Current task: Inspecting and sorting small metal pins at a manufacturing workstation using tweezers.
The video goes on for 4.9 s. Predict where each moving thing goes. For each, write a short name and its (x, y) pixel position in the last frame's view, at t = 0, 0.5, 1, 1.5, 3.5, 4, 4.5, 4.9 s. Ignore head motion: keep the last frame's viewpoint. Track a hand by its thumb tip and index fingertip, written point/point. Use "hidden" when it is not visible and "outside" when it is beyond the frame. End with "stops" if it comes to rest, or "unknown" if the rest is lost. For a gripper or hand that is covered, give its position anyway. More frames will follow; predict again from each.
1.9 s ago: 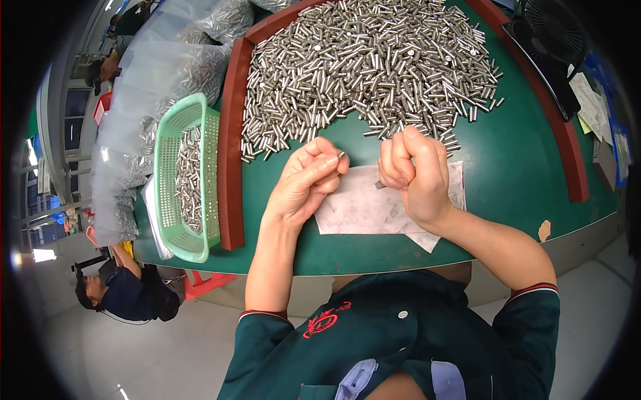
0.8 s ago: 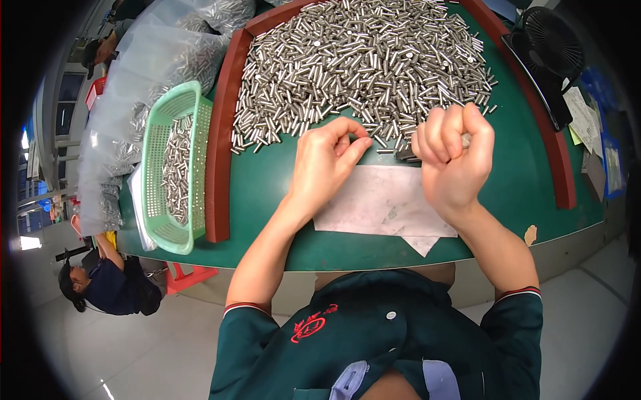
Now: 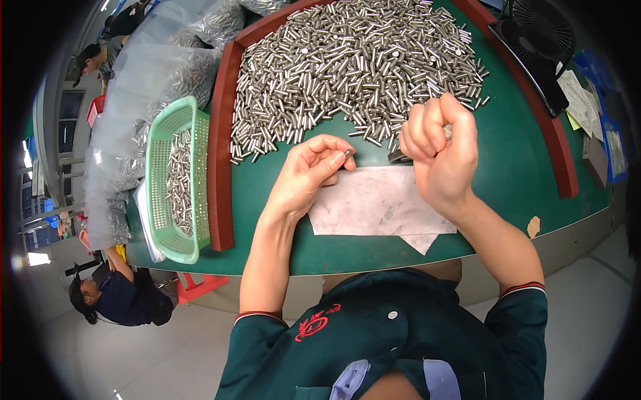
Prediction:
small metal blade tool: (400, 157) (399, 154) (402, 152) (405, 150) (403, 150) (404, 150) (403, 152) (378, 167)
small steel pin: (349, 154) (343, 153) (324, 158) hidden hidden hidden hidden hidden
small steel pin: (356, 133) (356, 133) (356, 133) (367, 144) hidden hidden hidden hidden
small steel pin: hidden hidden hidden hidden hidden (345, 144) (349, 148) (357, 176)
left hand: (341, 153)/(348, 151) (336, 148)/(348, 151) (322, 130)/(336, 148) (358, 151)/(353, 150) (354, 140)/(346, 141) (345, 147)/(344, 140) (342, 150)/(349, 149) (350, 181)/(340, 179)
right hand: (441, 97)/(441, 145) (439, 96)/(440, 142) (442, 95)/(445, 137) (445, 91)/(445, 134) (440, 89)/(442, 134) (441, 87)/(442, 133) (440, 91)/(442, 135) (413, 107)/(415, 153)

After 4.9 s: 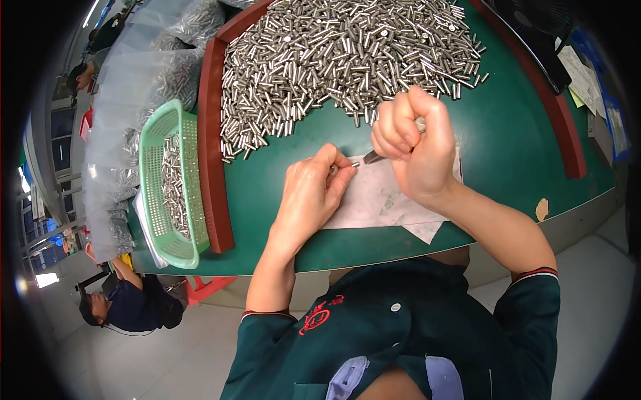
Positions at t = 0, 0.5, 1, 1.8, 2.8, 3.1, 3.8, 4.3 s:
small metal blade tool: (375, 156) (367, 159) (358, 164) (384, 142) (386, 141) (387, 141) (394, 136) (393, 137)
small steel pin: (354, 165) (354, 165) (354, 165) (340, 153) (341, 153) (341, 155) hidden hidden
small steel pin: hidden hidden hidden hidden hidden hidden (354, 130) (335, 137)
left hand: (347, 171)/(337, 169) (347, 171)/(338, 172) (350, 169)/(340, 171) (332, 149)/(344, 149) (335, 149)/(349, 146) (334, 148)/(346, 148) (344, 134)/(337, 130) (325, 133)/(336, 133)
right hand: (408, 88)/(414, 137) (395, 91)/(404, 140) (368, 119)/(380, 165) (429, 76)/(434, 126) (428, 75)/(432, 124) (430, 73)/(434, 124) (435, 69)/(441, 118) (436, 67)/(441, 117)

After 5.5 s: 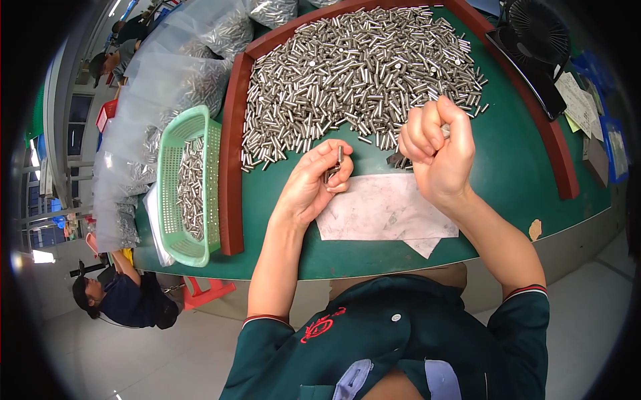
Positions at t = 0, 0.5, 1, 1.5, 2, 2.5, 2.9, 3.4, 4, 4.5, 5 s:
small metal blade tool: (399, 160) (398, 160) (398, 160) (398, 160) (398, 160) (398, 162) (383, 175) (364, 189) (361, 188) (353, 191) (375, 183)
small steel pin: (365, 140) (365, 140) (331, 158) (337, 160) (334, 169) (347, 177) (353, 193) (354, 193) (353, 192) (354, 192) (314, 182)
left hand: (335, 150)/(346, 153) (351, 147)/(351, 145) (322, 143)/(333, 153) (328, 145)/(339, 157) (331, 151)/(330, 168) (343, 158)/(346, 174) (344, 182)/(339, 183) (347, 198)/(340, 199) (348, 198)/(340, 200) (350, 196)/(340, 198) (309, 178)/(318, 174)

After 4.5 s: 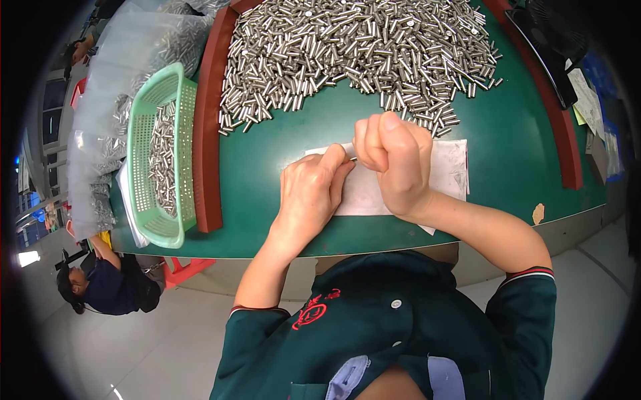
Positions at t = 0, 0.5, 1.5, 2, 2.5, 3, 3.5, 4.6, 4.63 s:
small metal blade tool: (359, 158) (383, 150) (417, 144) (556, 88) (502, 119) (464, 141) (464, 144) hidden hidden
small steel pin: (353, 159) (312, 142) hidden hidden hidden hidden hidden hidden hidden
left hand: (346, 164)/(334, 166) (301, 142)/(311, 137) (176, 171)/(162, 163) (378, 111)/(374, 71) (435, 124)/(433, 110) (337, 113)/(348, 99) (361, 108)/(367, 88) (420, 45)/(392, 7) (421, 50)/(392, 9)
right hand: (384, 115)/(389, 164) (441, 79)/(437, 133) (478, 92)/(464, 143) (586, 128)/(548, 118) (523, 121)/(508, 128) (389, 196)/(421, 196) (386, 183)/(409, 175) (431, 150)/(451, 159) (432, 150)/(452, 158)

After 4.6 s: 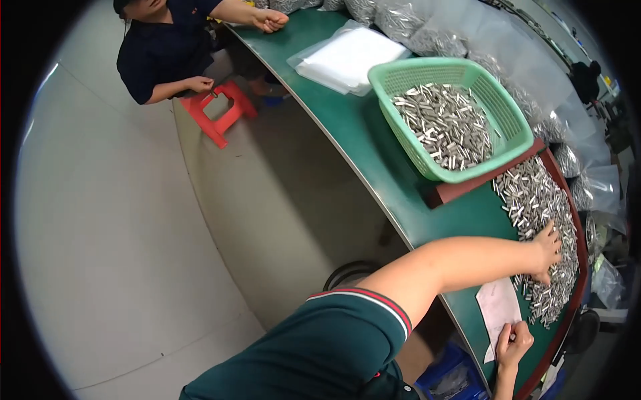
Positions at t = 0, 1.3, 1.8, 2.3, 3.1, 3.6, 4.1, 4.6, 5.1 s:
left hand: (544, 286)/(556, 258) (530, 301)/(545, 271) (528, 300)/(543, 269) (529, 295)/(540, 267) (527, 288)/(534, 264) (528, 287)/(534, 263) (551, 263)/(554, 238) (536, 274)/(543, 247) (531, 262)/(535, 237)

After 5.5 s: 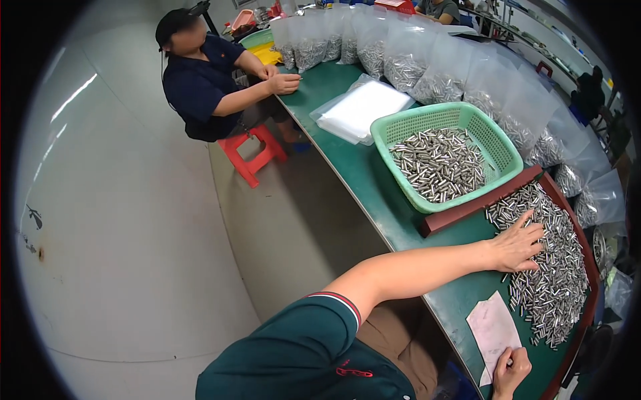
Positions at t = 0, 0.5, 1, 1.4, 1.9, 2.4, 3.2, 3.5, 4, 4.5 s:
small metal blade tool: hidden hidden hidden (516, 332) (522, 335) (525, 338) (542, 341) stops
left hand: (532, 271)/(533, 251) (529, 274)/(530, 254) (522, 257)/(530, 241) (518, 249)/(521, 243) (488, 299)/(492, 287) (486, 298)/(488, 283) (501, 267)/(505, 265) (509, 249)/(515, 247) (495, 275)/(502, 272) (496, 278)/(502, 273)
right hand: (509, 348)/(508, 362) (505, 351)/(504, 364) (536, 355)/(531, 363) (543, 330)/(525, 346) (548, 334)/(528, 349) (548, 328)/(528, 344) (510, 349)/(513, 357) (520, 348)/(520, 355) stops

